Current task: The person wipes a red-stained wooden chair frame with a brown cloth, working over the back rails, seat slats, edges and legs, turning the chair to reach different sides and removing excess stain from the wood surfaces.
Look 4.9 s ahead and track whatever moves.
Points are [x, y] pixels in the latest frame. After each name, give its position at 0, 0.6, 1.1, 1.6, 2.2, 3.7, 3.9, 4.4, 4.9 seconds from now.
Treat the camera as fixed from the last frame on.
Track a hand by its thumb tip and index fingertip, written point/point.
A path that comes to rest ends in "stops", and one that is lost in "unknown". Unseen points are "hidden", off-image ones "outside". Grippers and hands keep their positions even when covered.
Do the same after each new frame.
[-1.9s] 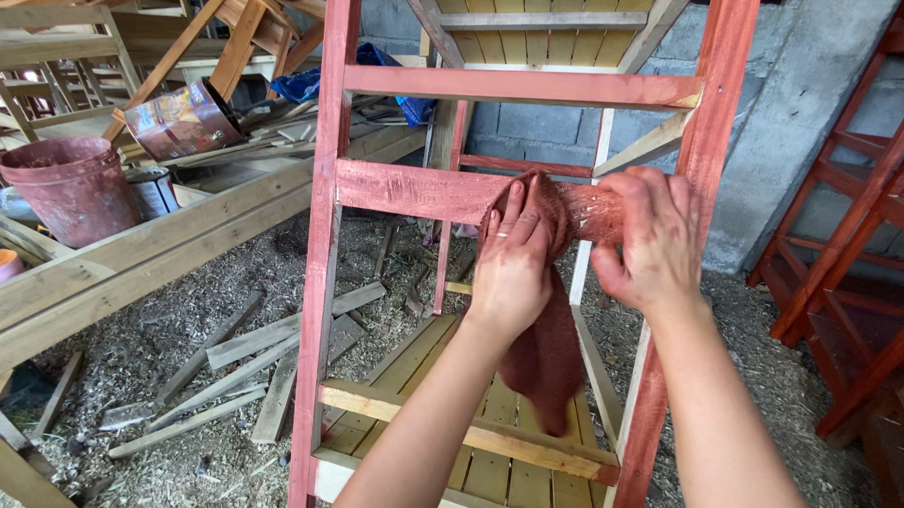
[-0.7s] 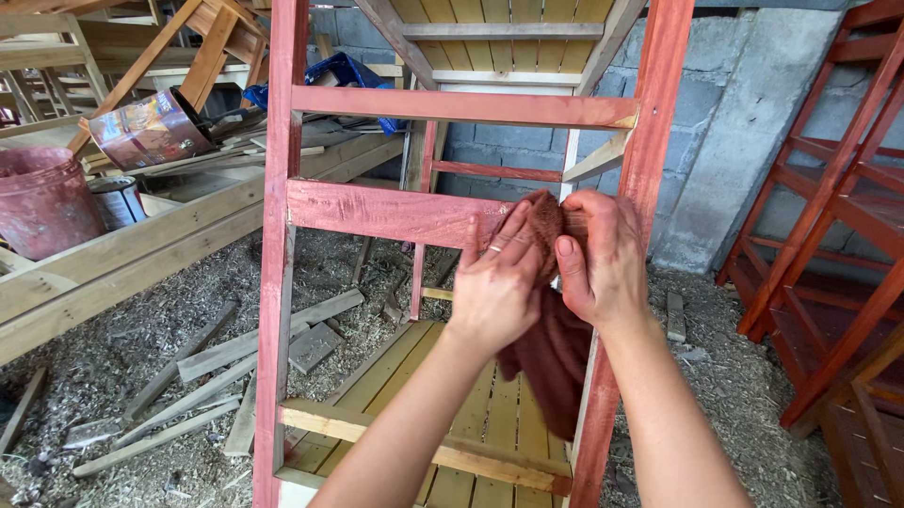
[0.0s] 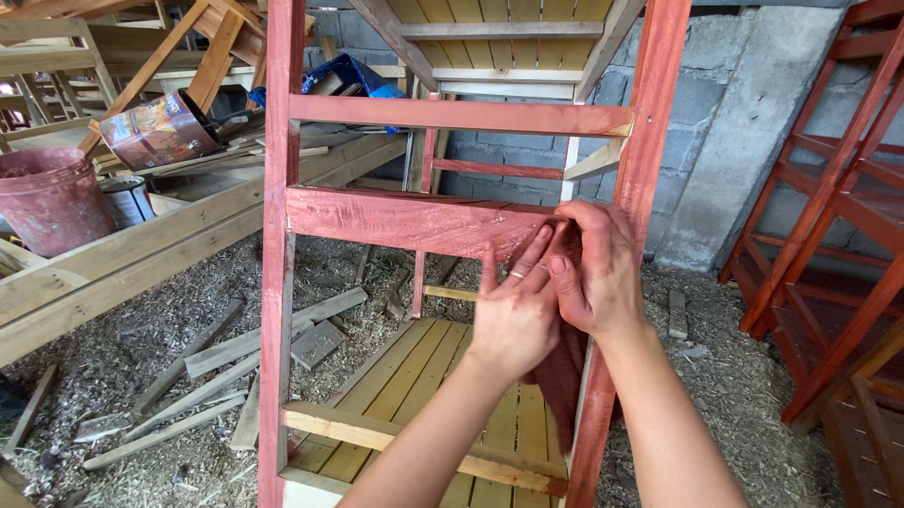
brown cloth: [561, 339] [463, 250] [535, 289] [559, 288] [587, 279] [554, 278] [559, 289] [563, 322] [593, 319]
left hand: [553, 298]/[568, 253] [470, 249]/[461, 237] [478, 267]/[455, 184] [510, 239]/[499, 173] [537, 220]/[526, 153] [518, 212]/[518, 160] [529, 228]/[516, 163] stops
right hand: [549, 255]/[566, 206] [502, 313]/[525, 229] [545, 240]/[566, 211] [577, 211]/[606, 179] [640, 194]/[642, 158] [547, 184]/[546, 177] [599, 182]/[603, 183] [612, 212]/[623, 203] [606, 216]/[606, 204]

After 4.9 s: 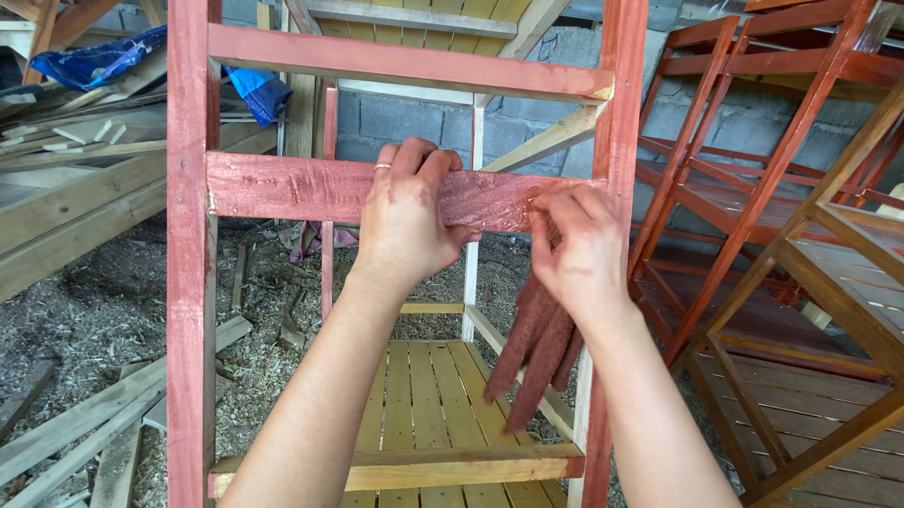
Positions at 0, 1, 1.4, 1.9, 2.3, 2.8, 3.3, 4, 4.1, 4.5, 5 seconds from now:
brown cloth: [540, 325] [534, 316] [539, 310] [485, 338] [518, 333] [537, 340] [505, 342] [553, 327] [555, 331] [549, 331] [537, 314]
right hand: [540, 220]/[542, 208] [530, 208]/[532, 201] [542, 201]/[540, 193] [486, 239]/[482, 230] [503, 235]/[487, 219] [533, 228]/[525, 218] [508, 241]/[504, 238] [596, 210]/[601, 205] [597, 223]/[601, 220] [600, 222]/[601, 216] [572, 151]/[572, 157]

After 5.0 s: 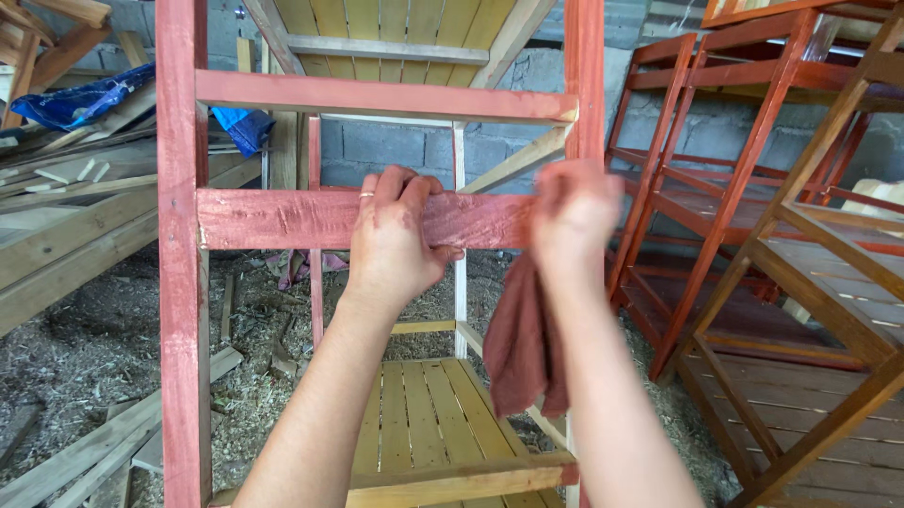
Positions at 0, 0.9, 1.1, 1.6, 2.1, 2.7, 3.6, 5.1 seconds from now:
brown cloth: [525, 325] [480, 284] [531, 280] [542, 287] [578, 286] [570, 272] [567, 281] [556, 306]
left hand: [454, 255]/[437, 192] [450, 248]/[435, 184] [450, 249]/[437, 186] [456, 261]/[443, 197] [453, 260]/[439, 194] [455, 265]/[440, 194] [461, 259]/[446, 194] [446, 237]/[429, 172]
right hand: [548, 166]/[548, 171] [468, 156]/[466, 143] [551, 148]/[549, 133] [534, 188]/[542, 168] [635, 127]/[637, 112] [567, 138]/[604, 90] [563, 145]/[584, 125] [571, 233]/[612, 190]

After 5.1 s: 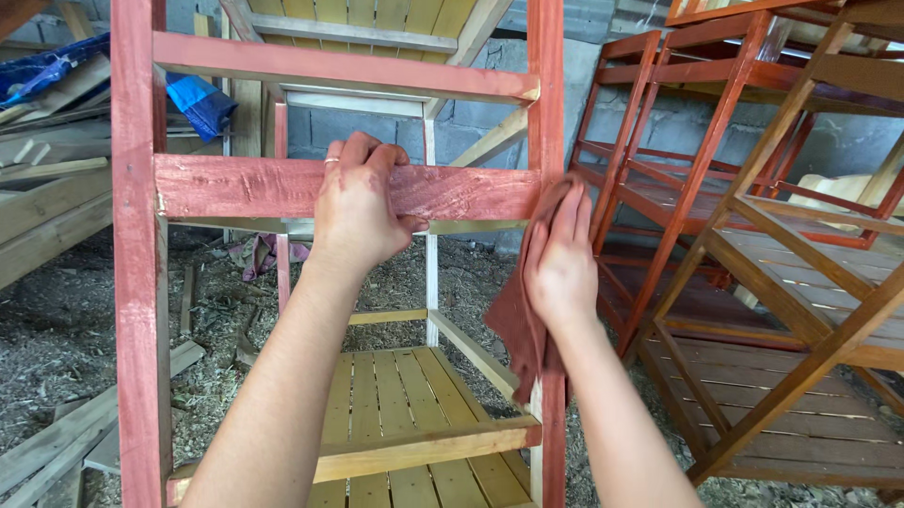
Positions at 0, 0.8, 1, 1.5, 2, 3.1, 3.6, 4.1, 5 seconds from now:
brown cloth: [525, 296] [533, 336] [534, 336] [532, 325] [540, 315] [537, 317] [537, 296] [531, 364] [526, 289]
left hand: [418, 228]/[400, 162] [424, 223]/[406, 157] [426, 228]/[408, 160] [425, 226]/[409, 160] [492, 375]/[470, 350] [476, 372]/[455, 357] [482, 359]/[462, 345] [475, 357]/[460, 337] [471, 352]/[454, 332]
right hand: [540, 225]/[580, 183] [521, 220]/[546, 203] [528, 237]/[551, 209] [529, 227]/[562, 186] [530, 213]/[567, 169] [525, 221]/[577, 128] [532, 192]/[570, 109] [534, 316]/[595, 242] [523, 193]/[566, 147]

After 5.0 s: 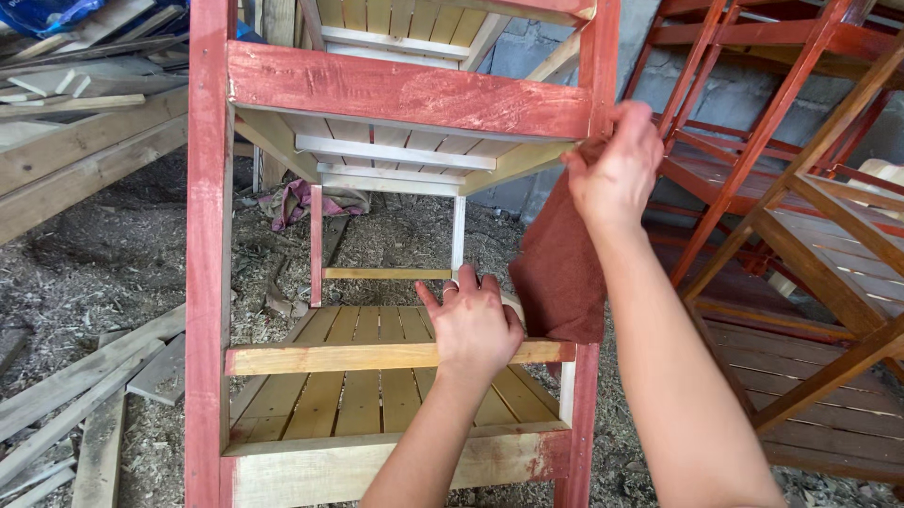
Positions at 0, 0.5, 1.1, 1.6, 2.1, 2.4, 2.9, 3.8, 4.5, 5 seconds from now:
brown cloth: [561, 257] [553, 320] [512, 348] [489, 413] [476, 457] [525, 458] [523, 215] [492, 228] [470, 441] outside
left hand: [500, 315]/[483, 294] [501, 303]/[489, 282] [462, 330]/[445, 309] [454, 316]/[427, 300] [397, 283]/[391, 323] [390, 312]/[386, 341] [394, 330]/[397, 356] [480, 212]/[432, 205] [487, 356]/[403, 374] outside
right hand: [567, 156]/[622, 108] [559, 299]/[628, 262] [529, 329]/[562, 263] [499, 396]/[539, 338] [476, 465]/[519, 380] [519, 404]/[548, 337] [534, 144]/[573, 109] [466, 206]/[489, 206] [395, 415]/[447, 369] outside

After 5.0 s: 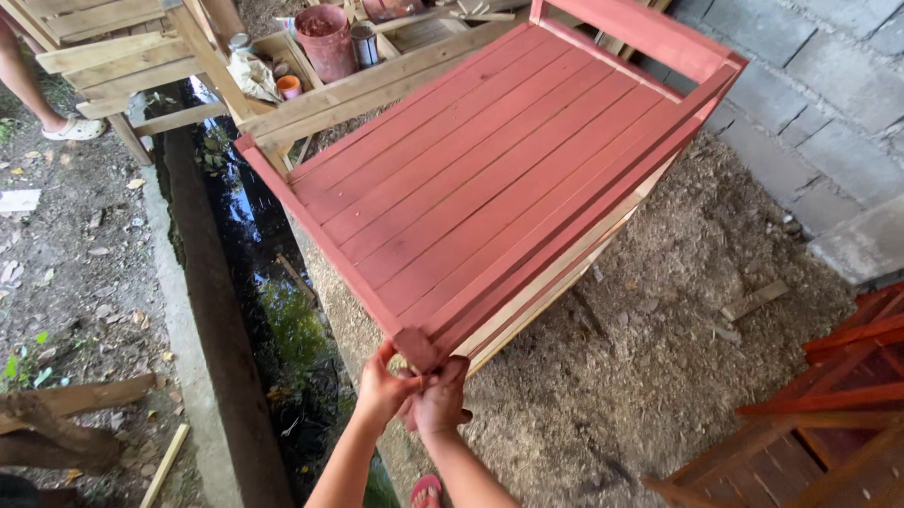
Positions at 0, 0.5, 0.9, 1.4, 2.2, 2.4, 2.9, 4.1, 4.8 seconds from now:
brown cloth: [418, 392] [511, 367] [552, 348] [558, 333] [610, 363] [594, 369] [575, 357] [582, 272] [610, 233]
left hand: [432, 373]/[411, 329] [510, 411]/[474, 362] [516, 312]/[543, 329] [506, 290]/[512, 289] [590, 328]/[599, 317] [567, 319]/[586, 311] [510, 353]/[500, 331] [496, 322]/[489, 321] [489, 331]/[482, 329]
right hand: [403, 357]/[439, 334] [532, 338]/[543, 326] [596, 298]/[598, 288] [603, 304]/[607, 281] [604, 340]/[581, 327] [604, 353]/[583, 329] [608, 334]/[561, 318] [548, 260]/[599, 284] [602, 218]/[632, 224]

